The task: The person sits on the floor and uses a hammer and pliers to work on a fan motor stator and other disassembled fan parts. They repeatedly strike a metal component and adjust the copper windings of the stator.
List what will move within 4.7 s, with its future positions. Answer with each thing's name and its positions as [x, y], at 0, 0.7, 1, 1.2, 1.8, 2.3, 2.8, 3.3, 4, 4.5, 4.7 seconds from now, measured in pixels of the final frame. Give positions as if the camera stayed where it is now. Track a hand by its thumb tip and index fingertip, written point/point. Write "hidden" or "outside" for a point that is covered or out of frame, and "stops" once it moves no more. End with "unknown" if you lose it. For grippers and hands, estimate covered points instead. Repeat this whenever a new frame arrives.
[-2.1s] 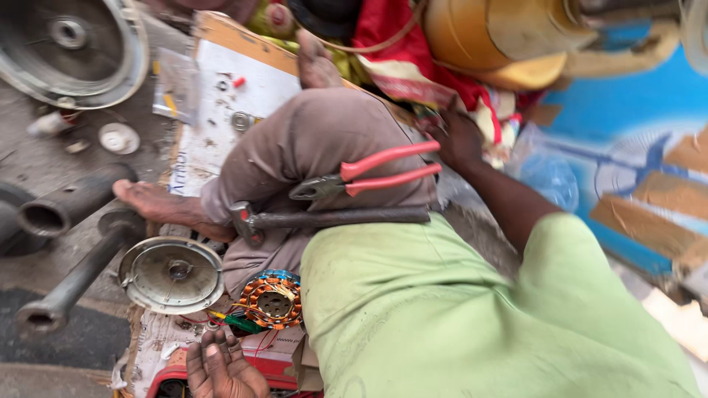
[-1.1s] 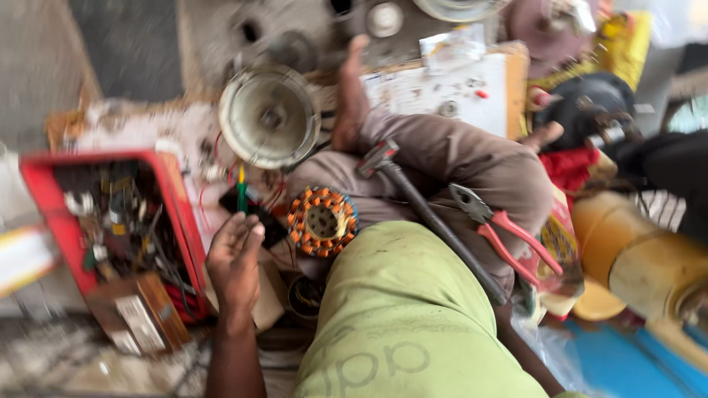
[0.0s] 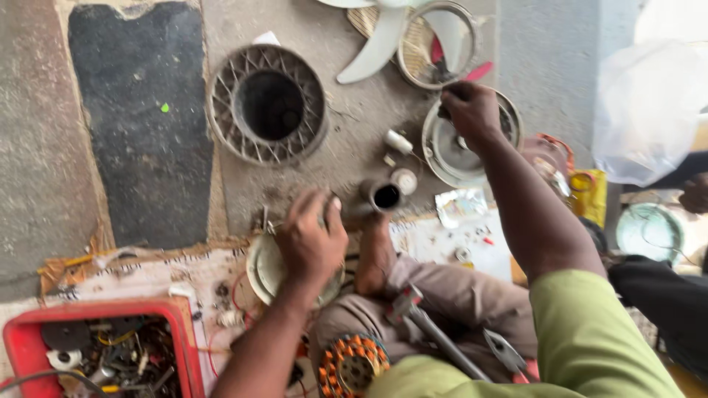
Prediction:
striped beige cloth: [407, 39] [414, 19] outside [462, 7] outside outside outside [617, 355] [487, 305] [488, 318] [487, 320]
cream round fan motor cover: [282, 271] [282, 271] [282, 271] [282, 271] [282, 271] [282, 271] [282, 271] [287, 239] [233, 257] [287, 198] [291, 196]
left hand: [333, 202]/[324, 192] [332, 193]/[327, 186] [337, 199]/[333, 192] [340, 200]/[333, 194] outside/[678, 326] outside outside/[547, 384] [274, 268]/[256, 276] [213, 331]/[220, 319] [256, 267]/[258, 257] [261, 269]/[262, 256]
right hand: [442, 94]/[441, 92] [416, 2]/[414, 4] outside [560, 5]/outside outside outside outside [606, 273]/[604, 256] [510, 273]/[506, 258] [519, 291]/[512, 273] [513, 288]/[508, 270]

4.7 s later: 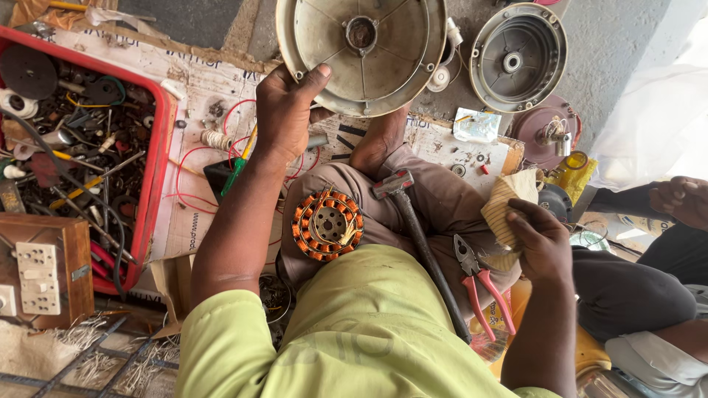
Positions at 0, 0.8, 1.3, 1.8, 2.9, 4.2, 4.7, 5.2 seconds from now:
striped beige cloth: [509, 210] [509, 92] [518, 45] [518, 45] [518, 45] [452, 190] [422, 183] [472, 194]
cream round fan motor cover: [361, 35] [349, 43] [335, 38] [357, 15] [343, 53] [351, 69] stops
dark plain metal pipe: [448, 51] [441, 46] [500, 31] [448, 66] hidden [435, 104] hidden hidden
left hand: [324, 69]/[322, 65] [355, 158]/[348, 149] [332, 127]/[328, 127] [289, 65]/[294, 50] [282, 73]/[286, 61] [468, 229]/[456, 190] [433, 218]/[429, 203] [403, 183]/[405, 181]
right hand: [514, 216]/[513, 202] [418, 53]/[444, 24] [518, 37]/[539, 20] [434, 85]/[456, 50] unknown

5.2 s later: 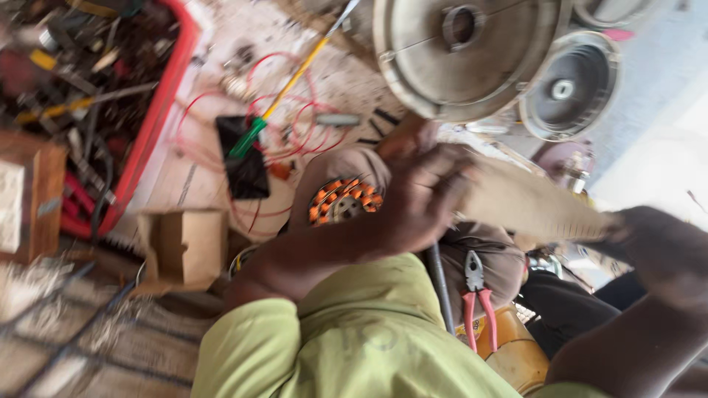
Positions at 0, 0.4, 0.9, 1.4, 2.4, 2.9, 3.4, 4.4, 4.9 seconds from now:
striped beige cloth: [531, 201] [481, 70] [467, 52] [423, 84] stops
small steel ball bearing: [495, 162] [495, 162] [495, 162] [495, 162] [534, 187] [475, 40] [463, 41] [438, 54] [446, 45]
left hand: [472, 172]/[474, 171] [361, 30]/[359, 28] [419, 49]/[430, 32] [437, 39]/[431, 3] [455, 207]/[455, 193] [347, 197]/[343, 189] [345, 197]/[343, 189] [207, 199]/[201, 194] [131, 199]/[126, 191]
right hand: [600, 255]/[603, 233] outside [441, 70]/[451, 22] [573, 124]/[575, 119] [539, 198]/[526, 171] [466, 68]/[482, 44] [467, 71]/[480, 53] [485, 54]/[484, 48] [548, 161]/[545, 154]

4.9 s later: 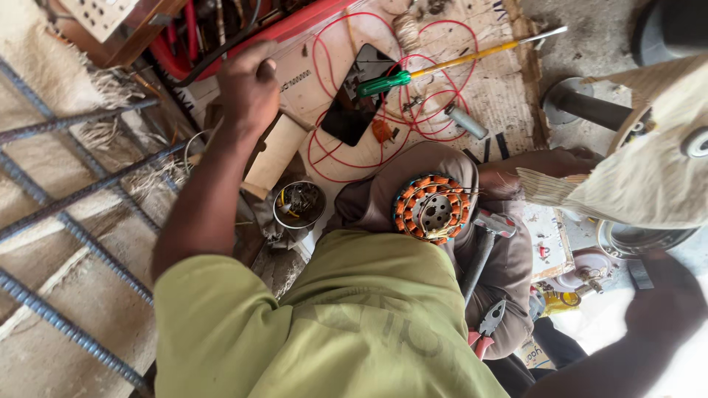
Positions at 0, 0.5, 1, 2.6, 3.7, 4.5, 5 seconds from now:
hammer with red-marked head: [479, 254] [479, 254] [493, 286] outside outside outside outside
left hand: [269, 64]/[270, 54] [273, 78]/[267, 68] [214, 33]/[209, 35] [699, 67]/[668, 75] outside/[690, 83] outside/[705, 96] unknown
right hand: [662, 282]/[661, 273] [523, 297]/[525, 291] [487, 241]/[515, 234] outside outside outside outside

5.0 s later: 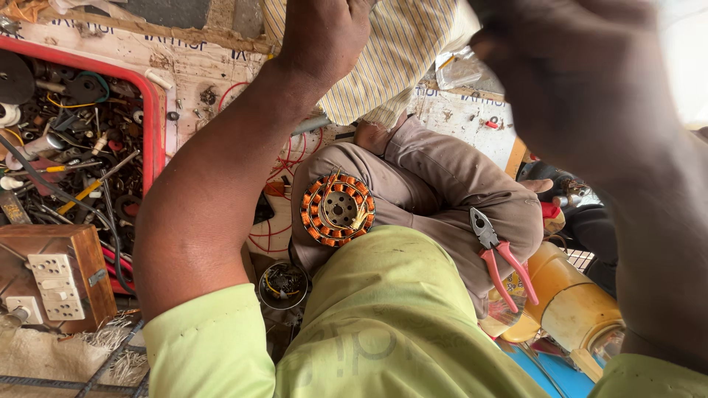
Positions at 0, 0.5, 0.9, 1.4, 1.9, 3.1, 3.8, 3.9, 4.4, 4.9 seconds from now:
hammer with red-marked head: [492, 13] [501, 18] [575, 98] [560, 114] [566, 120] [465, 44] [551, 96] [612, 109] [548, 97] [487, 152]
right hand: [500, 41]/[486, 25] [492, 46]/outside [489, 57]/[488, 5] [534, 19]/[526, 0] [485, 69]/[495, 15] [467, 74]/[469, 14] [532, 100]/[567, 6] [600, 91]/[631, 18] [494, 69]/outside [475, 150]/[497, 77]

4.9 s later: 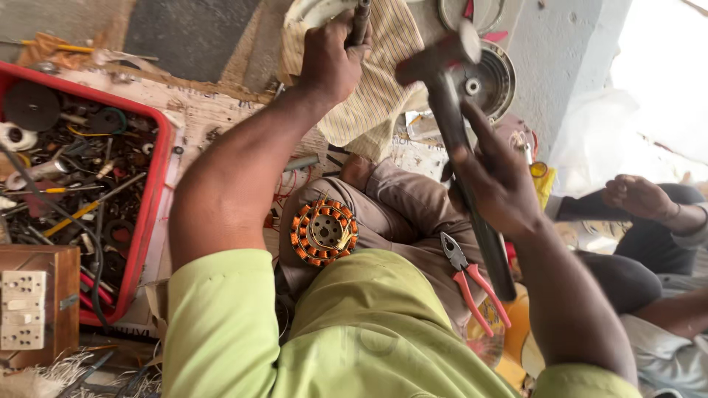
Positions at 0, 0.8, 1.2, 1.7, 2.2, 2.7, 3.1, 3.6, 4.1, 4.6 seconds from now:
striped beige cloth: [371, 80] [371, 80] [371, 80] [371, 80] [371, 80] [371, 80] [371, 80] [371, 80] [371, 80] [388, 77]
cream round fan motor cover: [319, 13] [319, 13] [319, 13] [319, 13] [319, 13] [319, 13] [319, 13] [319, 13] [319, 13] [386, 48]
hammer with red-marked head: [465, 160] [525, 137] [501, 111] [505, 78] [504, 119] [508, 98] [470, 86] [443, 253] [424, 255] [424, 255]
small steel ball bearing: hidden [365, 61] [365, 61] [365, 61] [365, 61] [365, 61] [365, 61] [365, 61] [365, 61] [388, 90]
steel punch rod: [360, 24] [353, 34] [363, 39] [363, 39] [356, 26] [362, 29] [368, 34] [230, 36] hidden hidden
left hand: [368, 36]/[363, 39] [368, 43]/[361, 48] [370, 48]/[366, 51] [366, 52]/[365, 47] [368, 37]/[364, 36] [371, 43]/[367, 45] [372, 43]/[371, 31] [268, 61]/[259, 53] [305, 153]/[289, 169] [354, 105]/[359, 95]
right hand: [456, 157]/[467, 106] [505, 131]/[531, 67] [473, 113]/[491, 53] [442, 93]/[453, 13] [482, 122]/[496, 58] [484, 102]/[488, 48] [444, 89]/[444, 31] [417, 236]/[414, 217] [371, 144]/[380, 104] [378, 108]/[378, 102]

